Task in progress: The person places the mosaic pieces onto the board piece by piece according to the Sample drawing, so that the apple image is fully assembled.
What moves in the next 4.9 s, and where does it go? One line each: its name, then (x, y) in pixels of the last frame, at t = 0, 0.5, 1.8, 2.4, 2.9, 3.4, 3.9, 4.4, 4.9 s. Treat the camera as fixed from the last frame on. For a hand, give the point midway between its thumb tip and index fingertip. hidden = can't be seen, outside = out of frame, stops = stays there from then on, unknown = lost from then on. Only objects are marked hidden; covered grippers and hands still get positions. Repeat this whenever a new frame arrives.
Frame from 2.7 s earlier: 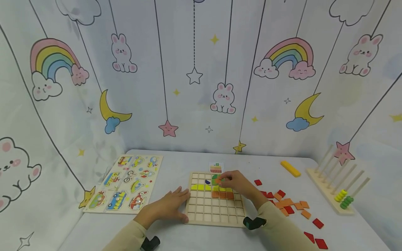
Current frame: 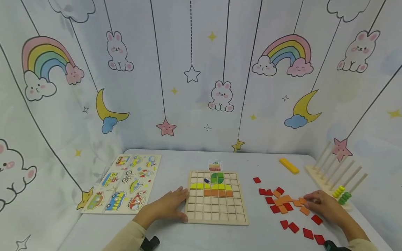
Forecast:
orange square tile: (302, 201) (277, 177) (200, 191) stops
orange square tile: (297, 203) (297, 203) (297, 203) (297, 203) (297, 203) (297, 203) (297, 203) (284, 187) (233, 176)
right hand: (305, 202) (279, 178) (201, 195) (199, 196) (257, 180) (299, 204) (299, 204) (286, 189) (235, 179)

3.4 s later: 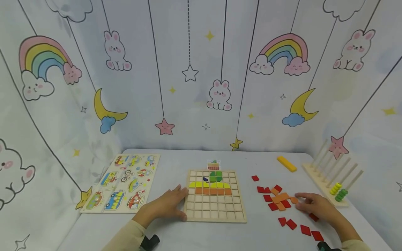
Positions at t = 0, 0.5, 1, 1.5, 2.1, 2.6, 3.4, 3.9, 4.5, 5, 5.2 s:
orange square tile: (294, 200) (294, 200) (282, 185) (231, 174) (192, 191) stops
orange square tile: (303, 207) (303, 207) (303, 207) (303, 207) (303, 207) (303, 207) (303, 207) (302, 206) (277, 188) (231, 197) (230, 198)
right hand: (297, 201) (296, 202) (284, 187) (233, 177) (194, 193) (193, 192) unknown

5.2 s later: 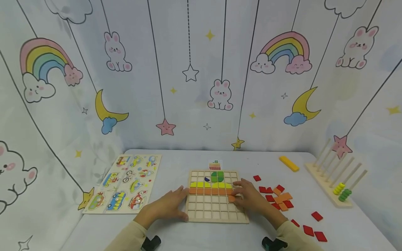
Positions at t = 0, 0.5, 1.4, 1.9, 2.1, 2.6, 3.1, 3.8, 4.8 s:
orange square tile: (286, 196) (286, 196) (287, 196) (282, 185) (244, 187) (223, 198) stops
orange square tile: (279, 199) (279, 199) (279, 199) (279, 199) (279, 199) (279, 199) (279, 199) (279, 198) (291, 191)
right hand: (233, 200) (235, 200) (290, 197) (281, 188) (247, 189) (224, 201) (237, 192) (284, 197) (291, 190)

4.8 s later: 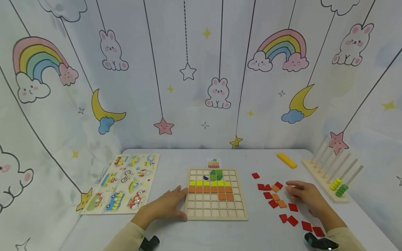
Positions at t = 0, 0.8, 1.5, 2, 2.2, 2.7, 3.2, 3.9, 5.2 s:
orange square tile: (289, 188) (216, 194) stops
orange square tile: (276, 197) (276, 197) (276, 197) (276, 197) (276, 196) (276, 188) (267, 186) (222, 188) (207, 197)
right hand: (289, 186) (216, 195) (226, 190) (279, 194) (277, 195) (280, 189) (268, 184) (224, 187) (252, 175)

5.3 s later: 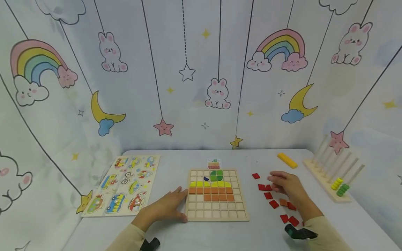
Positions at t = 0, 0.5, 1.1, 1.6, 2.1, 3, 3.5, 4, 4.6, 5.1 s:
orange square tile: hidden (275, 187) (279, 186) (282, 183) (266, 179) (199, 195) stops
right hand: (270, 176) (276, 185) (277, 187) (281, 182) (266, 175) (198, 196) (200, 198) (203, 197) (287, 196) (286, 200)

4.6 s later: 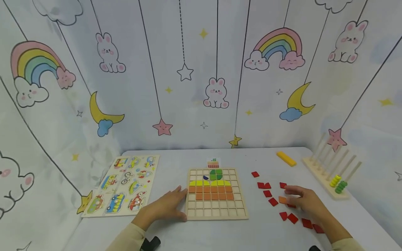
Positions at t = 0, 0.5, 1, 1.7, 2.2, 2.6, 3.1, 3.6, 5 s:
orange square tile: (283, 200) (282, 200) (285, 195) (254, 174) (208, 183) (193, 195) stops
right hand: (286, 194) (285, 198) (284, 194) (257, 174) (209, 184) (192, 197) (193, 200) (248, 168) (286, 186)

